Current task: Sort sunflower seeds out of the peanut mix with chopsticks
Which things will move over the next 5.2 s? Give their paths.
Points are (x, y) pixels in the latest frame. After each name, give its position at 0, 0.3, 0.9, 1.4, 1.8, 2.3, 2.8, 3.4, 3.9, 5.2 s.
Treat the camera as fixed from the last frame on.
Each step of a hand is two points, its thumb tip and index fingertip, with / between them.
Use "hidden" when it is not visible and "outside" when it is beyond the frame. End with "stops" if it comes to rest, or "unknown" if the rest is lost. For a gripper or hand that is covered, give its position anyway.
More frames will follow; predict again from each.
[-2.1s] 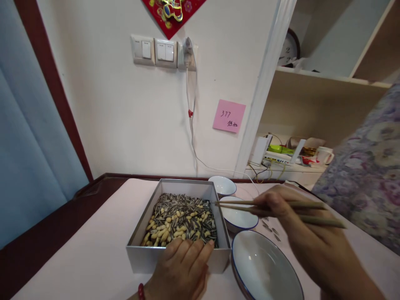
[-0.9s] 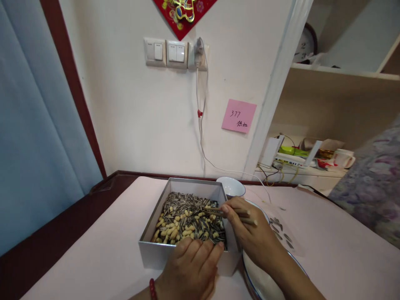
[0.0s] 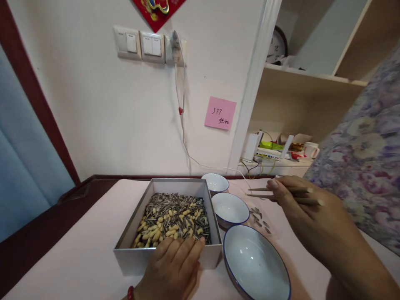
pair of wooden chopsticks: (284, 195) (234, 207) (218, 205) (271, 198) (287, 193) (215, 210) (217, 209) (289, 195) (219, 206) (285, 194)
right hand: (272, 182)/(268, 193) (225, 197)/(222, 212) (214, 192)/(212, 206) (263, 183)/(252, 192) (274, 180)/(269, 190) (209, 200)/(215, 218) (209, 198)/(213, 217) (279, 180)/(274, 191) (212, 196)/(215, 214) (271, 180)/(268, 190)

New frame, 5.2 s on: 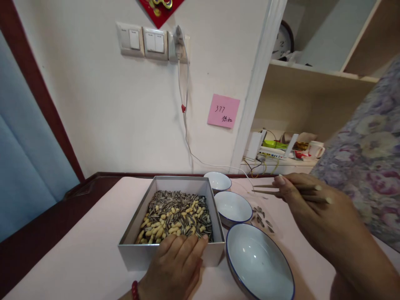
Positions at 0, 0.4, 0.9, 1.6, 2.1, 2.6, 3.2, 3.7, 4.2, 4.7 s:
pair of wooden chopsticks: (291, 193) (229, 203) (217, 205) (219, 205) (219, 204) (292, 192) (247, 202) (214, 209) (221, 205) (280, 195)
peanut in shell: hidden hidden hidden hidden hidden hidden hidden hidden (190, 206) (214, 183)
right hand: (277, 179)/(273, 189) (221, 192)/(223, 211) (210, 195)/(214, 211) (212, 194)/(215, 210) (213, 193)/(214, 207) (279, 175)/(269, 182) (239, 189)/(228, 196) (210, 198)/(213, 216) (217, 193)/(217, 209) (270, 178)/(256, 185)

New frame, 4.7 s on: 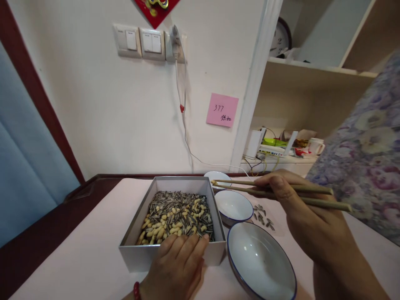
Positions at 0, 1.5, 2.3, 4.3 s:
pair of wooden chopsticks: (280, 193) (208, 211) (289, 189) (218, 226)
peanut in shell: (214, 182) hidden (228, 211) (228, 211)
left hand: (201, 255)/(208, 237) (204, 257)/(208, 240) (203, 258)/(209, 237) (214, 272)/(211, 283)
right hand: (270, 176)/(256, 184) (202, 201)/(206, 219) (277, 175)/(273, 186) (201, 216)/(211, 228)

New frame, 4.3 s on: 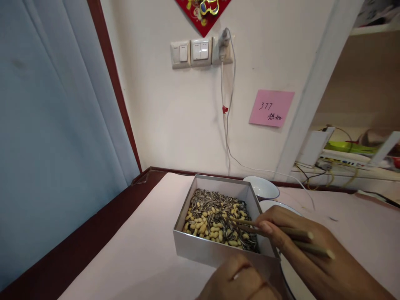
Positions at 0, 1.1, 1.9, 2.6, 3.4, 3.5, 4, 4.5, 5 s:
pair of wooden chopsticks: (278, 235) (269, 217) outside (284, 222) (288, 217) (338, 220) (397, 214) (271, 220) (264, 217)
sunflower seed: hidden hidden hidden hidden (225, 204) (242, 194) hidden hidden hidden
left hand: (267, 283)/(263, 293) (266, 272)/(266, 262) (257, 269)/(257, 266) (259, 272)/(257, 269) (259, 269)/(255, 268) (258, 268)/(256, 267) (257, 270)/(258, 266) (258, 270)/(256, 268) (258, 270)/(256, 269)
right hand: (259, 220)/(266, 235) (260, 207)/(263, 226) (390, 199)/(362, 207) (273, 212)/(268, 230) (283, 205)/(271, 216) (320, 202)/(300, 208) (367, 191)/(350, 203) (262, 209)/(259, 226) (259, 206)/(255, 223)

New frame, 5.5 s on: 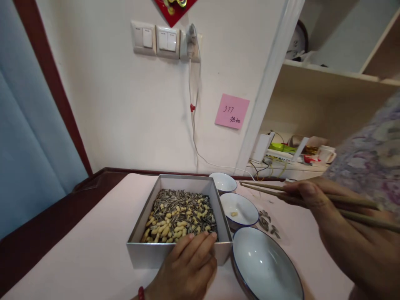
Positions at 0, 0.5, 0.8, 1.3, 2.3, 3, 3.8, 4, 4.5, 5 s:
pair of wooden chopsticks: (312, 201) (271, 208) (225, 212) (221, 215) (300, 204) (209, 224) (234, 214) (292, 202) (288, 199) (218, 218)
sunflower seed: hidden hidden hidden hidden hidden hidden (179, 204) (228, 182) hidden hidden
right hand: (295, 183)/(283, 190) (255, 194)/(246, 206) (220, 202)/(221, 221) (213, 203)/(215, 224) (279, 190)/(265, 196) (201, 215)/(201, 235) (228, 205)/(219, 216) (272, 188)/(262, 193) (271, 187)/(259, 191) (211, 208)/(215, 228)

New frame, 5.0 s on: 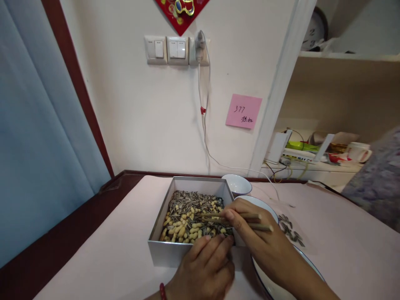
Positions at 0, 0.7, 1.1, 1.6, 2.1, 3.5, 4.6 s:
pair of wooden chopsticks: (234, 220) (235, 219) (235, 217) (331, 202) (326, 205) hidden (358, 205)
right hand: (227, 209)/(232, 230) (226, 206)/(230, 227) (228, 204)/(231, 226) (306, 186)/(294, 194) (306, 188)/(288, 194) unknown

